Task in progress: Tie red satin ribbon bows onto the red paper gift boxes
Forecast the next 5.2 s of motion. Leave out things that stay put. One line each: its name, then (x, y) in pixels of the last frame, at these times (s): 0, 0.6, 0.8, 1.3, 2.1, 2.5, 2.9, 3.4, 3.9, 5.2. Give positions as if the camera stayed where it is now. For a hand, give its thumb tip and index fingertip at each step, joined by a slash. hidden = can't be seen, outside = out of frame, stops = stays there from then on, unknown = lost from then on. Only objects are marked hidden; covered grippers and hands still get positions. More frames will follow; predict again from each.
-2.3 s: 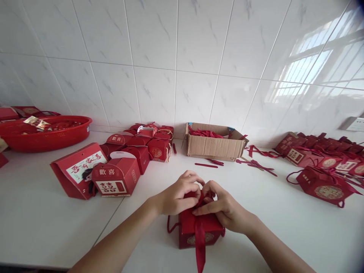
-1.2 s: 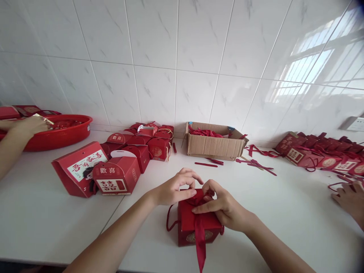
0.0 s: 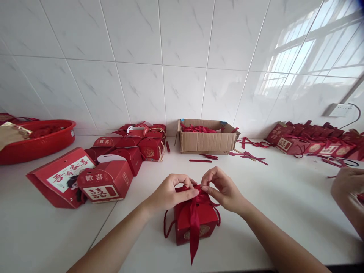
red satin ribbon bow: (196, 200) (201, 201) (202, 201) (201, 198) (203, 198) (205, 198) (204, 198) (203, 197) (203, 199) (204, 200)
left hand: (199, 192)/(185, 194) (198, 197)/(182, 194) (199, 202)/(188, 195) (199, 192)/(184, 192) (199, 197)/(186, 197) (200, 197)/(187, 199) (200, 197)/(189, 200) (199, 195)/(189, 199) (200, 196)/(184, 198) (201, 198)/(184, 198)
right hand: (204, 187)/(209, 184) (210, 182)/(219, 181) (209, 183)/(215, 181) (205, 191)/(210, 193) (208, 184)/(212, 185) (222, 215)/(227, 217) (201, 234)/(203, 246) (191, 247)/(197, 252) (206, 190)/(203, 186) (214, 186)/(208, 190)

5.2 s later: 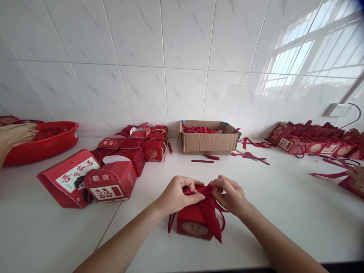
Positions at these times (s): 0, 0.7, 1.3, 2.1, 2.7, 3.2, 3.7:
red gift box with gold emblem and cord handles: (196, 217) (195, 212) (262, 150) (279, 142) stops
red satin ribbon bow: (207, 199) (200, 195) (260, 142) (283, 132) stops
red gift box with rounded flaps and white label: (110, 181) (110, 181) (110, 181) (110, 181) (134, 180) (199, 177) (195, 165)
left hand: (205, 197)/(188, 196) (186, 169)/(188, 191) (188, 181)/(186, 175) (159, 162)/(154, 152) (130, 181)/(122, 163) (190, 191)/(186, 167) (193, 182)/(184, 156)
right hand: (217, 185)/(211, 189) (215, 235)/(205, 175) (235, 168)/(248, 156) (215, 178)/(213, 171) (216, 179)/(213, 171) (215, 179)/(212, 171) (224, 133)/(221, 127)

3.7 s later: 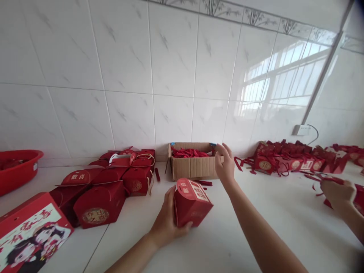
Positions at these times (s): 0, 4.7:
red gift box with rounded flaps and white label: (192, 203) (209, 228)
bunch of red satin ribbons: (191, 152) (216, 164)
left hand: (190, 222)/(178, 188) (193, 158)/(190, 157)
right hand: (217, 158)/(213, 151) (218, 146)/(227, 149)

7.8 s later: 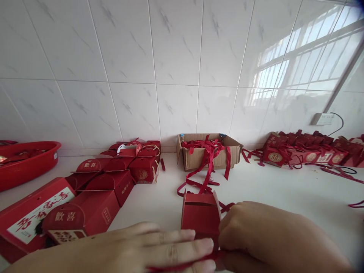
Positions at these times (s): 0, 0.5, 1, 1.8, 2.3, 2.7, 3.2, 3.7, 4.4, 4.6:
long red satin ribbon: (216, 260) (238, 259) (249, 230) (233, 240) (231, 238) (230, 238) (230, 238) (230, 237) (229, 234) (227, 234)
right hand: (218, 258)/(227, 271) (220, 261)/(202, 252) (242, 188)/(250, 199) (231, 195)/(237, 205) (228, 196)/(239, 201) (228, 194)/(238, 195) (227, 187)/(239, 193) (224, 191)/(237, 195) (215, 195)/(225, 204) (212, 195)/(217, 204)

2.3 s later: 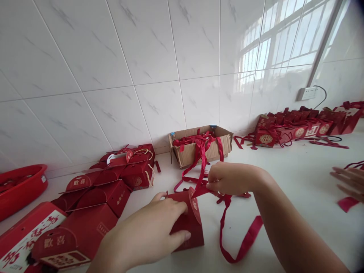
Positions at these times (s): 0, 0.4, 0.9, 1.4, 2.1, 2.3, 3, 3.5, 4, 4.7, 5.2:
long red satin ribbon: (222, 231) (221, 231) (222, 231) (222, 229) (221, 227) (220, 226) (205, 208) (204, 197) (211, 217) stops
left hand: (186, 234)/(187, 229) (186, 236)/(190, 228) (187, 237)/(189, 230) (187, 236)/(190, 229) (187, 239)/(192, 223) (187, 230)/(193, 208) (169, 213)/(162, 195) (163, 200)/(157, 212) (163, 200)/(158, 213) (158, 200)/(157, 212) (165, 192)/(161, 205)
right hand: (217, 189)/(226, 193) (217, 188)/(226, 187) (216, 181)/(227, 184) (213, 185)/(226, 187) (206, 190)/(215, 198) (202, 191)/(208, 199) (198, 155)/(207, 168) (255, 116)/(248, 125) (184, 188)/(195, 187) (185, 189)/(197, 186) (182, 197)/(191, 198)

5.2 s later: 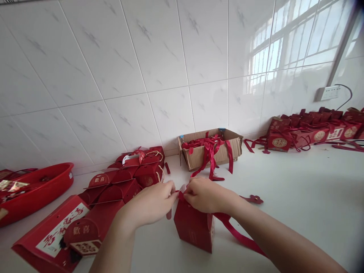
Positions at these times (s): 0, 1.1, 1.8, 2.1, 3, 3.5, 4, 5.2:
red gift box with rounded flaps and white label: (195, 221) (193, 218) (193, 223) (185, 236) (187, 238) (200, 239) (199, 239) (195, 229)
long red satin ribbon: (221, 217) (171, 192) (170, 200) (160, 211) (176, 194) (179, 191) (175, 194) (170, 191)
left hand: (176, 191)/(173, 203) (111, 153)/(112, 159) (134, 156)/(138, 162) (132, 154)/(133, 156) (178, 174)/(175, 147) (183, 172)/(190, 179) (173, 166)/(177, 166) (163, 157)/(169, 159)
right hand: (192, 196)/(201, 198) (217, 201)/(218, 205) (216, 166)/(217, 168) (228, 174)/(214, 174) (201, 160)/(183, 169) (207, 149)/(198, 150) (216, 140)/(212, 146) (211, 143)/(206, 144)

